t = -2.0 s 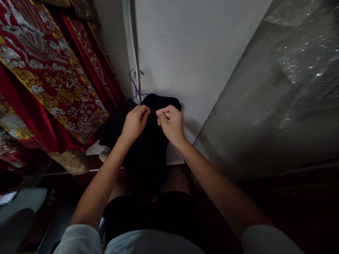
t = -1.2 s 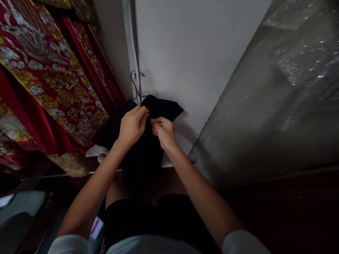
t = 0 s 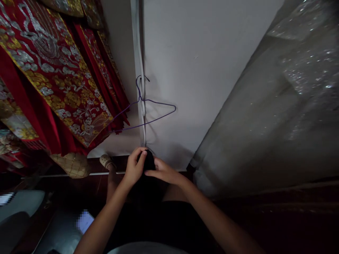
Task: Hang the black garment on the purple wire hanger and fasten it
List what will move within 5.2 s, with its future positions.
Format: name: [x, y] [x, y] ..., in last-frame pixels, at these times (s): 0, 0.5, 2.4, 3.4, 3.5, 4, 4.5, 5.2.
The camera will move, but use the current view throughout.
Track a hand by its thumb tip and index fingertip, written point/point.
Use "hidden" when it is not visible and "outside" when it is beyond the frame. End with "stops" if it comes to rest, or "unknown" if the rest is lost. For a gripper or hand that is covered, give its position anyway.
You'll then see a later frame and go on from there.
black zip-up garment: [146, 178] [152, 159] [154, 142] [127, 188] [129, 174] [150, 138] [156, 141] [154, 139]
purple wire hanger: [141, 102] [141, 102] [140, 98] [128, 150] [126, 142] [152, 89] [152, 101] [152, 102]
left hand: [146, 150]/[148, 153] [138, 169]/[138, 173] [119, 109]/[121, 112] [155, 142]/[146, 138] [146, 145]/[142, 132] [127, 146]/[131, 138] [152, 162]/[149, 166] [154, 175]/[159, 171]
right hand: [146, 171]/[142, 161] [151, 126]/[147, 124] [192, 112]/[178, 117] unknown

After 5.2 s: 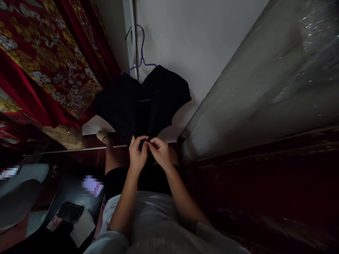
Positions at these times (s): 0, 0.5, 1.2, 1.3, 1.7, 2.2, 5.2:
black zip-up garment: [146, 109] [146, 109] [145, 108] [145, 108] [144, 108] [150, 112] [145, 142]
left hand: [144, 142]/[149, 139] [146, 143]/[148, 141] [149, 145]/[149, 142] [150, 145]/[150, 140] [146, 144]/[146, 143] [142, 104]/[143, 107] unknown
right hand: [146, 142]/[148, 145] [146, 147]/[147, 146] [147, 149]/[150, 151] [147, 148]/[150, 150] [146, 148]/[149, 151] [151, 143]/[156, 148] [136, 126]/[142, 121]

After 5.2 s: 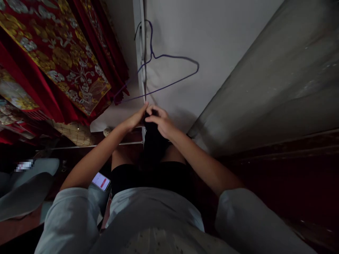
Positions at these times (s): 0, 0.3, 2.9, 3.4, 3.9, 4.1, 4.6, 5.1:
black zip-up garment: [154, 138] [141, 135] hidden [155, 96] [125, 143] [130, 134] [141, 99] [150, 111]
purple wire hanger: [153, 59] [147, 63] hidden [152, 34] [118, 99] [106, 101] [139, 31] [141, 59]
right hand: [145, 122]/[151, 117] [151, 118]/[148, 100] unknown

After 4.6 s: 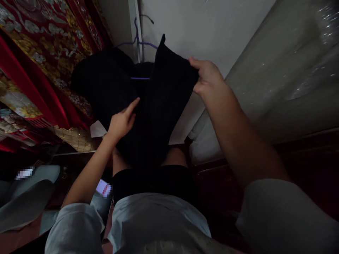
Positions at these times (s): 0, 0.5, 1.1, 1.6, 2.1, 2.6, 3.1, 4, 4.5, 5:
black zip-up garment: [140, 104] [150, 116] [153, 108] [153, 107] [152, 112] [151, 120] [149, 120] [148, 118] [152, 106] [146, 140]
purple wire hanger: [137, 42] [139, 68] stops
left hand: [134, 115]/[138, 101] [147, 137]/[146, 138] [151, 143]/[153, 139] [158, 145]/[158, 148] [166, 147]/[163, 151] [153, 91]/[154, 86] [142, 84]/[140, 86] [132, 66]/[133, 70] [124, 118]/[123, 119] [145, 114]/[148, 116]
right hand: [187, 59]/[184, 61] [186, 78]/[187, 79] [151, 140]/[151, 138] [157, 138]/[158, 140] [154, 94]/[156, 94] [158, 87]/[158, 88] [143, 90]/[143, 93] [149, 107]/[149, 110] [147, 120]/[148, 121] [141, 126]/[145, 132]

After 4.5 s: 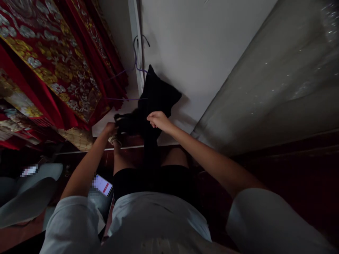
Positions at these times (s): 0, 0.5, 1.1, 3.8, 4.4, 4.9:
black zip-up garment: [152, 106] [145, 140] [149, 130] [136, 138] [147, 110] [141, 119]
purple wire hanger: [136, 68] [136, 68] [136, 68] [119, 119] [159, 51] [148, 68]
left hand: [124, 118]/[123, 119] [144, 114]/[147, 116] [121, 137]/[118, 139] [143, 105]/[142, 103] [103, 112]/[116, 118] [120, 138]/[119, 140]
right hand: [147, 120]/[147, 121] [141, 126]/[145, 132] [157, 95]/[162, 101] [143, 127]/[143, 105] [172, 85]/[188, 69] [163, 109]/[172, 100]

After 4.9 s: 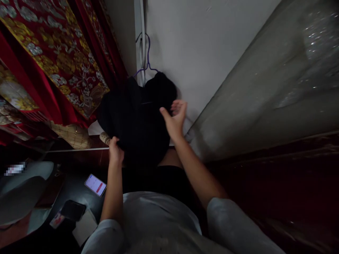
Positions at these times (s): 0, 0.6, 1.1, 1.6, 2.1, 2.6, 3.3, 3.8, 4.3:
black zip-up garment: [140, 119] [152, 111] [150, 107] [148, 109] [148, 110] [149, 110] [155, 115] [151, 120] [153, 108]
left hand: [118, 137]/[117, 138] [149, 151]/[148, 143] [152, 149]/[154, 146] [151, 150]/[154, 147] [151, 150]/[154, 147] [155, 148]/[157, 147] [154, 116]/[155, 107] [148, 84]/[146, 86] unknown
right hand: [162, 109]/[171, 101] [155, 145]/[160, 149] [152, 143]/[156, 149] [151, 144]/[154, 146] [153, 143]/[153, 148] [155, 140]/[154, 145] [155, 86]/[157, 96] [151, 100]/[155, 105] [151, 130]/[153, 135]

